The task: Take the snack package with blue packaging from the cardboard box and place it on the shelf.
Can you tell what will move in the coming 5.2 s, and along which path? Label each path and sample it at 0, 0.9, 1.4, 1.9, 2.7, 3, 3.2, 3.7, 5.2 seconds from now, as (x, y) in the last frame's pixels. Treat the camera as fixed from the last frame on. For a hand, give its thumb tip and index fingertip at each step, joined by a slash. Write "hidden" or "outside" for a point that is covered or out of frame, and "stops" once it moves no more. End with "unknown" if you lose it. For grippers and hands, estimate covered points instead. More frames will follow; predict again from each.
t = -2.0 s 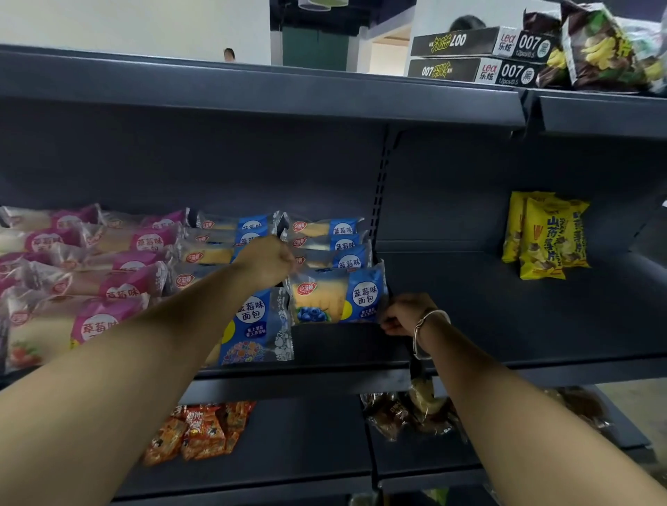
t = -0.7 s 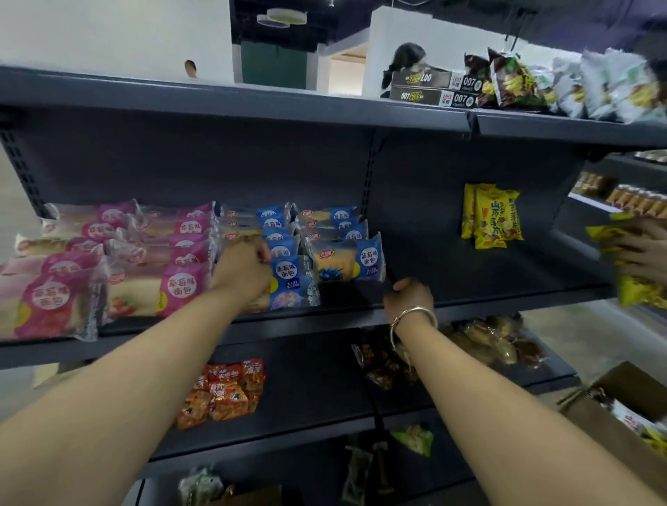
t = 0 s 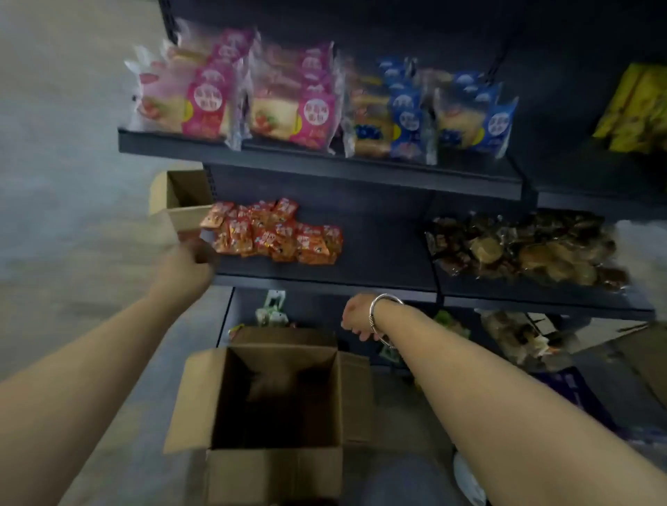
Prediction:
blue blueberry bread package: hidden (259, 392) (255, 398) (257, 395) (276, 269) (286, 100) (321, 96) (419, 145) (493, 132)
left hand: (207, 263)/(217, 258) (241, 404)/(244, 399) (249, 393)/(255, 391) (247, 389)/(255, 384) (250, 199)/(259, 190) (222, 96)/(268, 68) (237, 97)/(276, 57) (343, 139)/(351, 129) (456, 104)/(456, 102)
right hand: (343, 320)/(348, 327) (306, 410)/(302, 410) unknown

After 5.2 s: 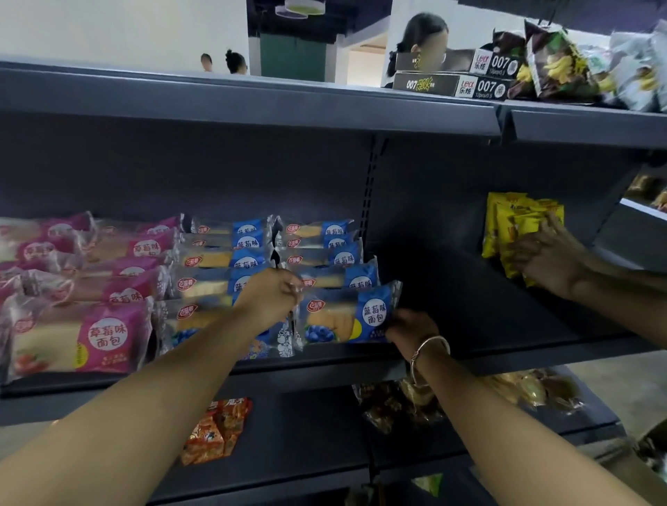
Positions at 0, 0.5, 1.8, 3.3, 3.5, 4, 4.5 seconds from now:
blue blueberry bread package: (208, 326) (208, 326) (208, 326) (208, 326) (208, 326) (215, 327) (231, 322)
pink strawberry bread package: (78, 337) (78, 337) (86, 332) (110, 324) (112, 323) (85, 328) (82, 331)
left hand: (297, 292)/(302, 285) (290, 294)/(295, 277) outside outside outside outside/(9, 294) (190, 398)/(196, 370)
right hand: (389, 328)/(382, 324) (389, 331)/(383, 325) (80, 341)/(69, 286) (72, 358)/(62, 284) (73, 359)/(63, 286) (83, 337)/(138, 287) (236, 307)/(235, 292)

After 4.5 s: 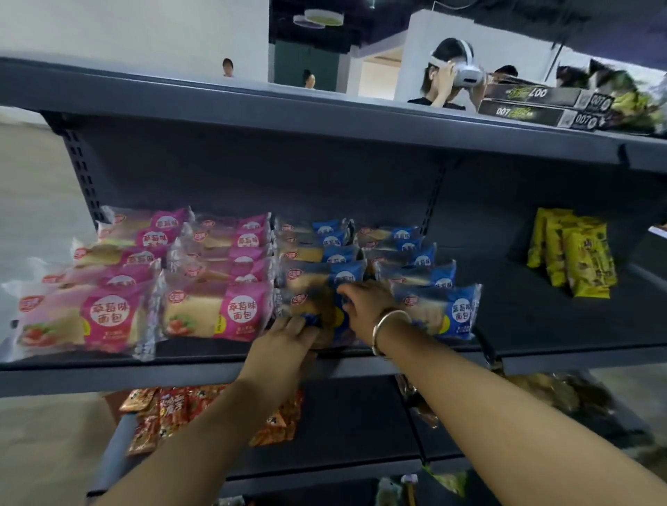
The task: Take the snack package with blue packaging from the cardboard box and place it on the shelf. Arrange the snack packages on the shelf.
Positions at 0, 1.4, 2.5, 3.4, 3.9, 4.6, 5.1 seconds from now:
blue blueberry bread package: (438, 311) (435, 311) (415, 299) (419, 300) (428, 310) (410, 323) hidden
left hand: (302, 376)/(308, 352) (341, 323)/(327, 312) (314, 337)/(332, 282) (324, 350)/(339, 283) (312, 366)/(317, 327) outside outside
right hand: (345, 298)/(338, 286) (407, 342)/(422, 347) (404, 336)/(388, 276) (406, 347)/(394, 276) (386, 353)/(385, 320) outside outside

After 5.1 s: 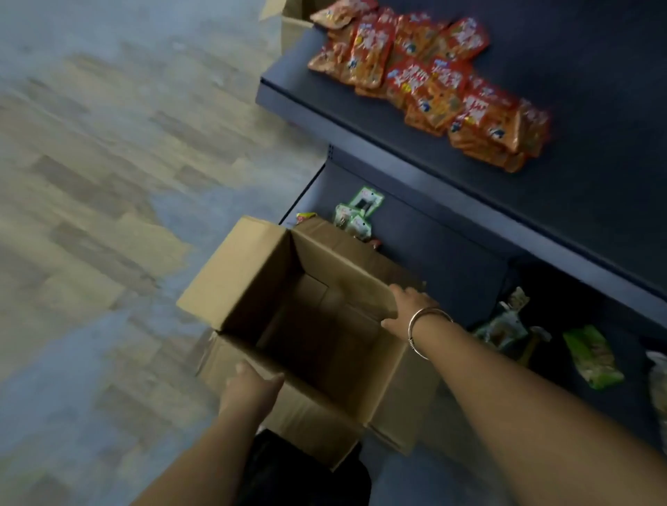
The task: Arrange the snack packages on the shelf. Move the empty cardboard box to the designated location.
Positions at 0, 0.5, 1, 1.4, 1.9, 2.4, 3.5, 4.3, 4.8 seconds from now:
large open cardboard box: (315, 336) (306, 333) (300, 328) (112, 299) hidden hidden hidden hidden hidden
left hand: (282, 371)/(238, 359) (316, 382)/(288, 391) (275, 391)/(277, 389) (91, 404)/(100, 399) unknown
right hand: (381, 319)/(392, 287) (369, 295)/(376, 268) (370, 279)/(371, 271) (331, 244)/(332, 231) outside unknown

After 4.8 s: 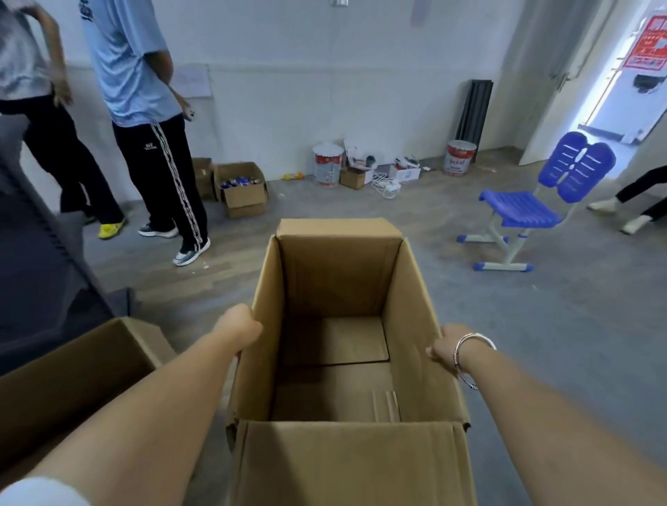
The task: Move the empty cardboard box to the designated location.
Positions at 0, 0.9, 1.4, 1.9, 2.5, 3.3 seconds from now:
large open cardboard box: (339, 357) (325, 193) (318, 158) (307, 136) (297, 133) (294, 173)
left hand: (256, 325)/(251, 322) (279, 185)/(274, 186) (286, 153)/(284, 154) (280, 132)/(278, 134) (277, 133)/(275, 135) (278, 171)/(276, 174)
right hand: (433, 349)/(437, 346) (366, 181)/(368, 184) (350, 150)/(351, 153) (330, 128)/(334, 131) (315, 128)/(316, 129) (310, 171)/(311, 172)

